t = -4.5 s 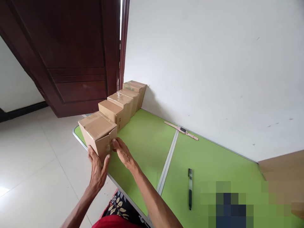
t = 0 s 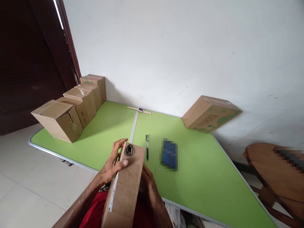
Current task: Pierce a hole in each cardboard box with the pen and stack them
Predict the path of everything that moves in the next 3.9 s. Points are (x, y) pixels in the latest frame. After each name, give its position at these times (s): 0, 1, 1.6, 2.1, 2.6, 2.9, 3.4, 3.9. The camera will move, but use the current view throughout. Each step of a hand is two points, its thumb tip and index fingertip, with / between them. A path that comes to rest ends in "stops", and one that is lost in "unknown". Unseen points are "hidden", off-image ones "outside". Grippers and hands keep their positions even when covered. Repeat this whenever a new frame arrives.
narrow cardboard box with white label: (124, 187) (125, 193) (125, 191) (125, 193) (125, 193) (126, 190) (124, 182) (124, 182)
black and clear pen: (147, 147) (147, 147) (150, 143) (165, 166) (163, 164) (173, 140) (149, 137) (148, 146)
left hand: (126, 159)/(127, 139) (132, 153)/(136, 147) (133, 157)/(132, 146) (135, 165)/(133, 145) (136, 165)/(133, 145) (133, 164)/(132, 144) (133, 159)/(130, 143) (134, 159)/(131, 142)

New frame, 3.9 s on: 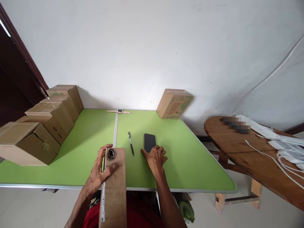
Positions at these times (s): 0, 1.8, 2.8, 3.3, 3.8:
narrow cardboard box with white label: (114, 189) hidden (111, 194) (112, 189) (94, 186)
smartphone in clear case: (150, 144) (113, 173) (151, 151) stops
right hand: (144, 149)/(155, 147) (124, 167)/(108, 171) (155, 148)/(152, 149) (152, 152)/(155, 155) unknown

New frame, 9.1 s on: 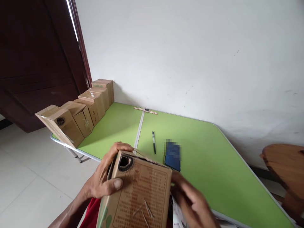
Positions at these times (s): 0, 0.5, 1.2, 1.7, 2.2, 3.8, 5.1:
large cardboard box with green print: (138, 193) (134, 202) (144, 194) (154, 203) (147, 206) (149, 194) hidden
black and clear pen: (154, 142) (154, 142) (154, 140) (215, 198) (187, 207) (153, 141) (153, 141)
left hand: (123, 186)/(133, 151) (132, 174)/(140, 161) (122, 161)/(128, 158) (149, 207)/(145, 162) (151, 208)/(145, 163) (130, 188)/(135, 158) unknown
right hand: (165, 188)/(158, 169) (136, 168)/(135, 169) (152, 139)/(153, 142) (196, 187)/(199, 183) (159, 194)/(155, 192) (165, 159)/(178, 161) unknown

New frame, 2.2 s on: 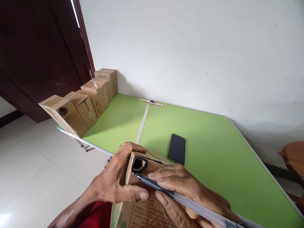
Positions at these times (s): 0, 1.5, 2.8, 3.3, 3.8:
large cardboard box with green print: (145, 199) (147, 187) hidden hidden (148, 190)
black and clear pen: (190, 203) (157, 133) stops
smartphone in clear case: (177, 149) (177, 146) hidden hidden (246, 153)
left hand: (150, 201)/(146, 155) (129, 179)/(136, 149) unknown
right hand: (160, 187)/(155, 186) (168, 151)/(182, 154) unknown

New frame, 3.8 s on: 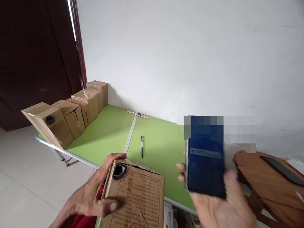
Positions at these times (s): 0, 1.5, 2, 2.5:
large cardboard box with green print: (134, 198) hidden (176, 185) (221, 172)
smartphone in clear case: (206, 158) (159, 145) stops
right hand: (222, 167)/(196, 155) (147, 167)/(153, 154) unknown

